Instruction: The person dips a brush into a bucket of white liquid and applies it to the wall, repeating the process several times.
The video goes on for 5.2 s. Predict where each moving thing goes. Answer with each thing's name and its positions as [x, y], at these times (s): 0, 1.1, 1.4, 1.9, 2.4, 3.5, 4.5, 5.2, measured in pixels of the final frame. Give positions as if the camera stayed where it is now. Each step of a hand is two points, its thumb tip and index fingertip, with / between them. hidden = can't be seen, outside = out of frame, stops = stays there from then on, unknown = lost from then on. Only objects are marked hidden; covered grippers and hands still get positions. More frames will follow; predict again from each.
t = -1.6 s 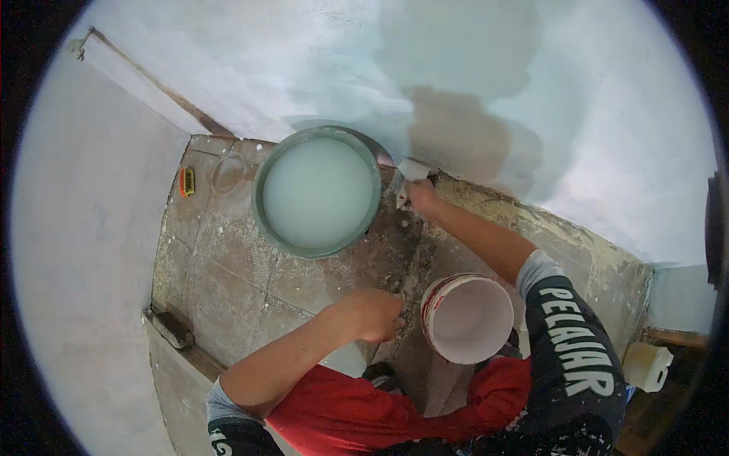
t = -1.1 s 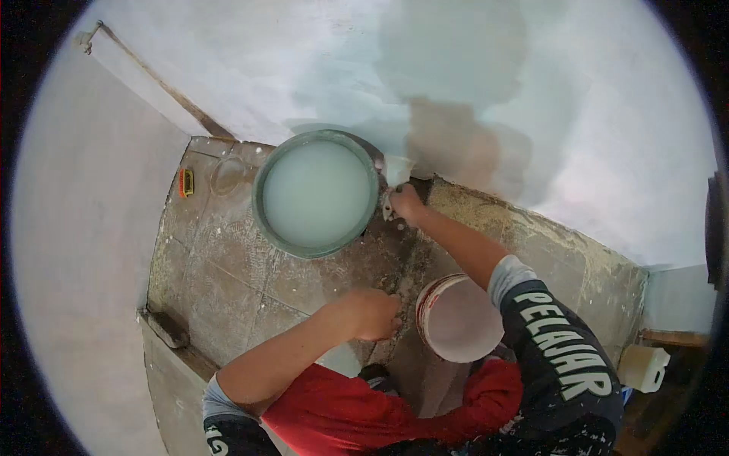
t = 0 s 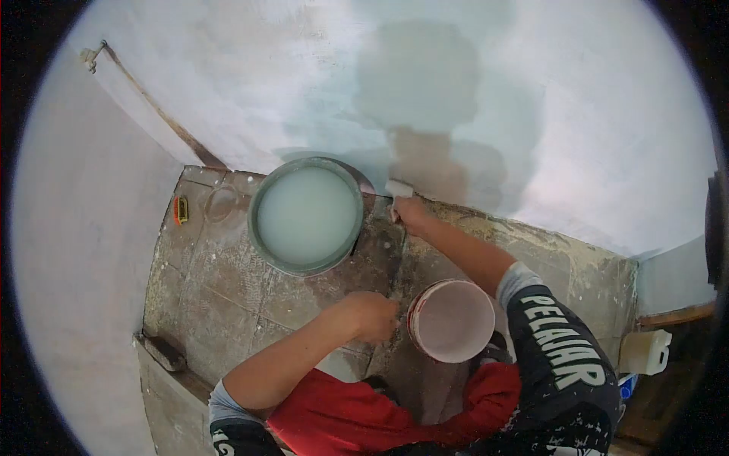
wide white paintbrush: [399, 193] [491, 226] [487, 282] [455, 329] [437, 321] [444, 325] [530, 281] [312, 124]
left hand: [395, 324]/[380, 313] [427, 323]/[408, 318] [411, 323]/[392, 320] [424, 327]/[402, 328] [426, 321]/[403, 320] [396, 357]/[374, 350] [390, 355]/[389, 345] [396, 384]/[392, 365]
right hand: [390, 196]/[390, 201] [520, 232]/[519, 220] [520, 275]/[511, 261] [475, 331]/[465, 328] [456, 329]/[449, 326] [458, 323]/[453, 320] [559, 265]/[564, 283] [301, 131]/[301, 134]

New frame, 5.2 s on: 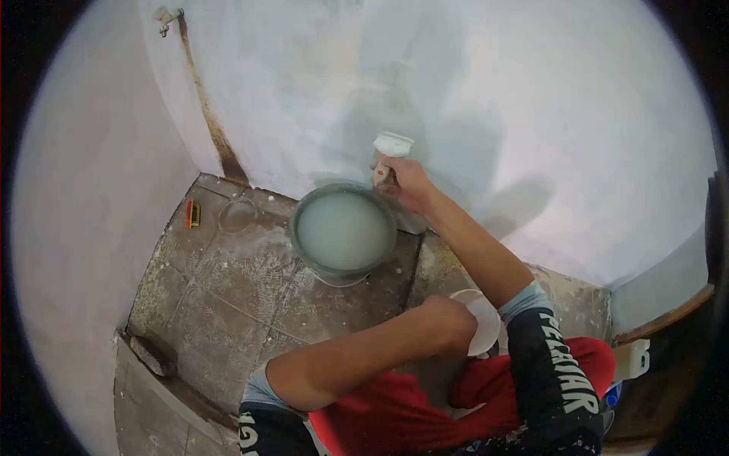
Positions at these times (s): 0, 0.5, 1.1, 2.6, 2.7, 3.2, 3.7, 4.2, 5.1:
wide white paintbrush: [390, 152] [402, 51] [395, 148] [370, 168] [362, 166] outside outside outside [420, 75]
left hand: [455, 344]/[446, 333] [441, 340]/[433, 327] [438, 341]/[430, 332] [430, 341]/[424, 332] [434, 342]/[428, 332] [427, 336]/[424, 329] [425, 337]/[421, 331] [426, 338]/[433, 333] [430, 339]/[416, 331]
right hand: [382, 154]/[378, 157] [393, 55]/[384, 61] [387, 149]/[384, 154] [357, 172]/[356, 177] [352, 172]/[353, 177] outside [324, 13]/[324, 13] [331, 11]/[330, 12] [417, 87]/[414, 97]

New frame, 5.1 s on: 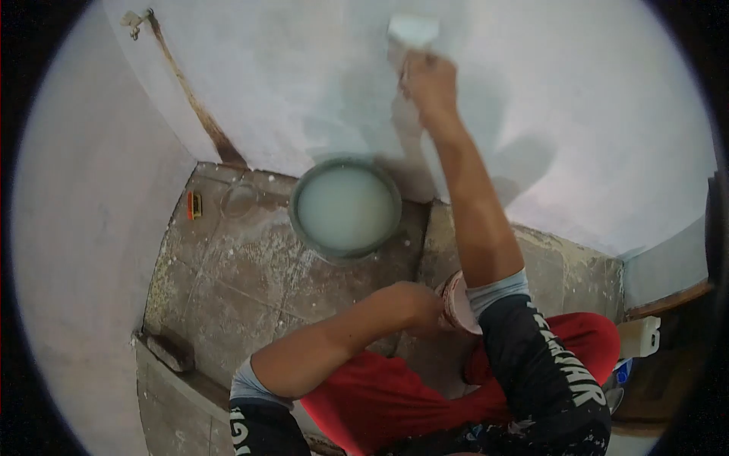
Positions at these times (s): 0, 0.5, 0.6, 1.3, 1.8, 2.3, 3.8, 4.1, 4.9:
wide white paintbrush: [411, 38] [406, 173] [408, 148] [412, 185] [422, 159] [435, 127] [464, 293] [462, 294] [459, 299]
left hand: [438, 324]/[424, 314] [441, 327]/[426, 316] [440, 329]/[424, 317] [437, 327]/[421, 313] [436, 324]/[419, 309] [437, 327]/[420, 310] [438, 311]/[421, 299] stops
right hand: [409, 51]/[406, 62] [405, 175]/[400, 180] [408, 149]/[404, 153] [410, 178]/[403, 183] outside [433, 145]/[427, 152] [480, 301]/[477, 302] [476, 304]/[475, 305] [470, 308]/[468, 310]

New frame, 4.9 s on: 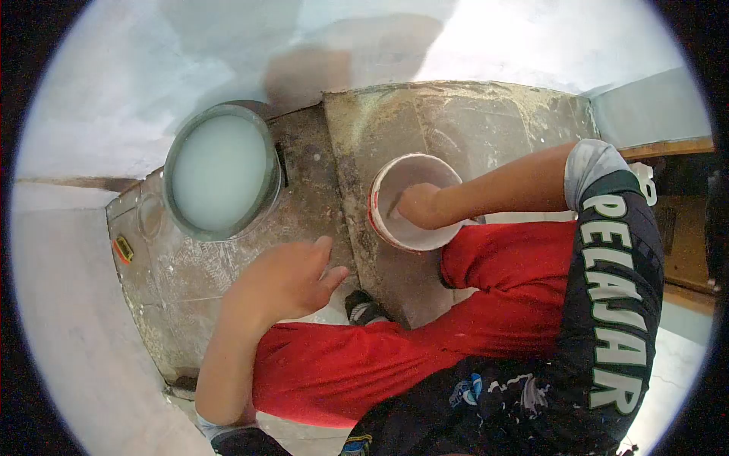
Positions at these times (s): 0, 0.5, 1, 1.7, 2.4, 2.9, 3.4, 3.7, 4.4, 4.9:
wide white paintbrush: [396, 207] [417, 206] [439, 199] [401, 130] hidden hidden hidden hidden hidden [90, 77]
left hand: [342, 269]/[318, 260] [345, 271]/[322, 258] [344, 270]/[319, 260] [345, 270]/[320, 252] [346, 285]/[325, 261] [363, 265]/[354, 249] [351, 276]/[330, 266] [352, 288]/[332, 274] [348, 271]/[337, 263] [369, 294]/[366, 272]
right hand: [413, 214]/[414, 216] [432, 189]/[431, 188] [463, 172]/[471, 175] [442, 123]/[444, 134] unknown

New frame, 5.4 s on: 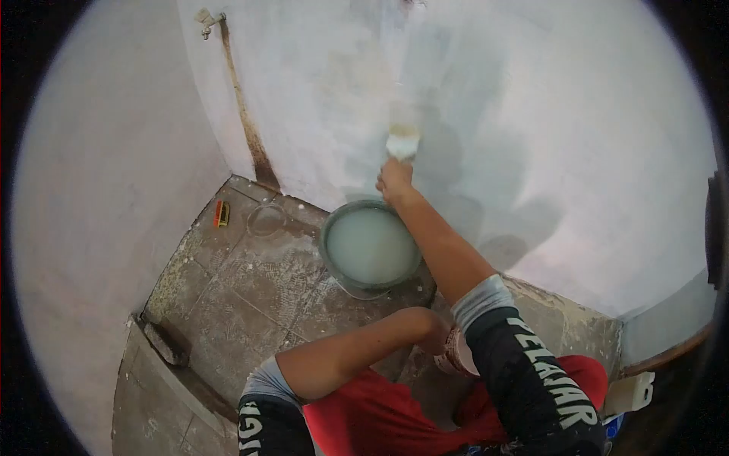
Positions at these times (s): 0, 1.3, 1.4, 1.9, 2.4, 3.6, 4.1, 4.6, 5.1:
wide white paintbrush: [402, 146] [438, 50] [453, 31] [415, 188] [512, 244] [512, 333] [485, 343] [468, 342] hidden
left hand: [449, 348]/[440, 341] [445, 354]/[428, 347] [445, 354]/[427, 345] [448, 361]/[443, 351] [456, 360]/[449, 355] [477, 338]/[461, 329] [476, 339]/[458, 328] [470, 340]/[453, 328] [468, 340]/[453, 328]
right hand: [388, 156]/[390, 155] [429, 60]/[429, 60] [436, 52]/[436, 54] [417, 185]/[416, 191] [533, 251]/[536, 260] [526, 336]/[527, 328] [496, 344]/[492, 340] [482, 346]/[480, 346] [482, 353]/[481, 353]

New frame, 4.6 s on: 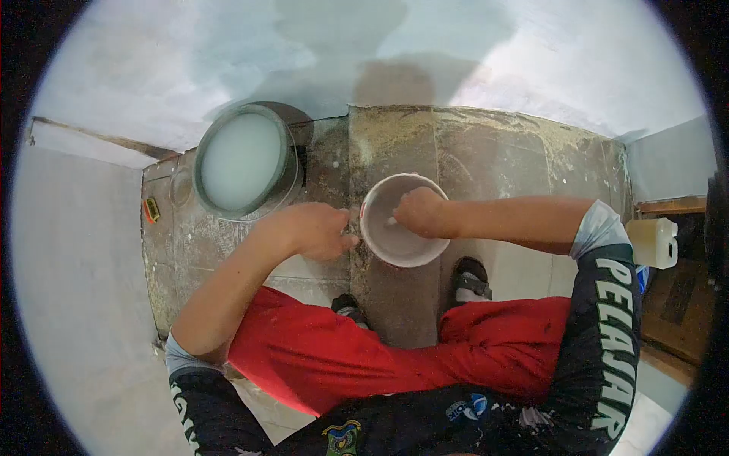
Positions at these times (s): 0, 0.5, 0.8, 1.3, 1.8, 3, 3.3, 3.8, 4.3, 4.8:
wide white paintbrush: [393, 220] hidden hidden hidden hidden hidden hidden hidden [418, 213] [438, 216]
left hand: [355, 239]/[334, 227] [354, 239]/[335, 225] [355, 239]/[334, 227] [360, 241]/[336, 228] [358, 239]/[337, 228] [301, 318]/[295, 315] [301, 320]/[293, 316] [262, 341]/[256, 331] [387, 316]/[376, 295] [358, 271]/[340, 261]
right hand: [415, 220]/[413, 219] [418, 229]/[418, 228] [413, 228]/[411, 226] [417, 233]/[412, 231] [411, 228]/[408, 227] [412, 227]/[410, 225] [412, 226]/[409, 224] [416, 226]/[411, 223] [439, 198]/[446, 196] [467, 208]/[477, 217]

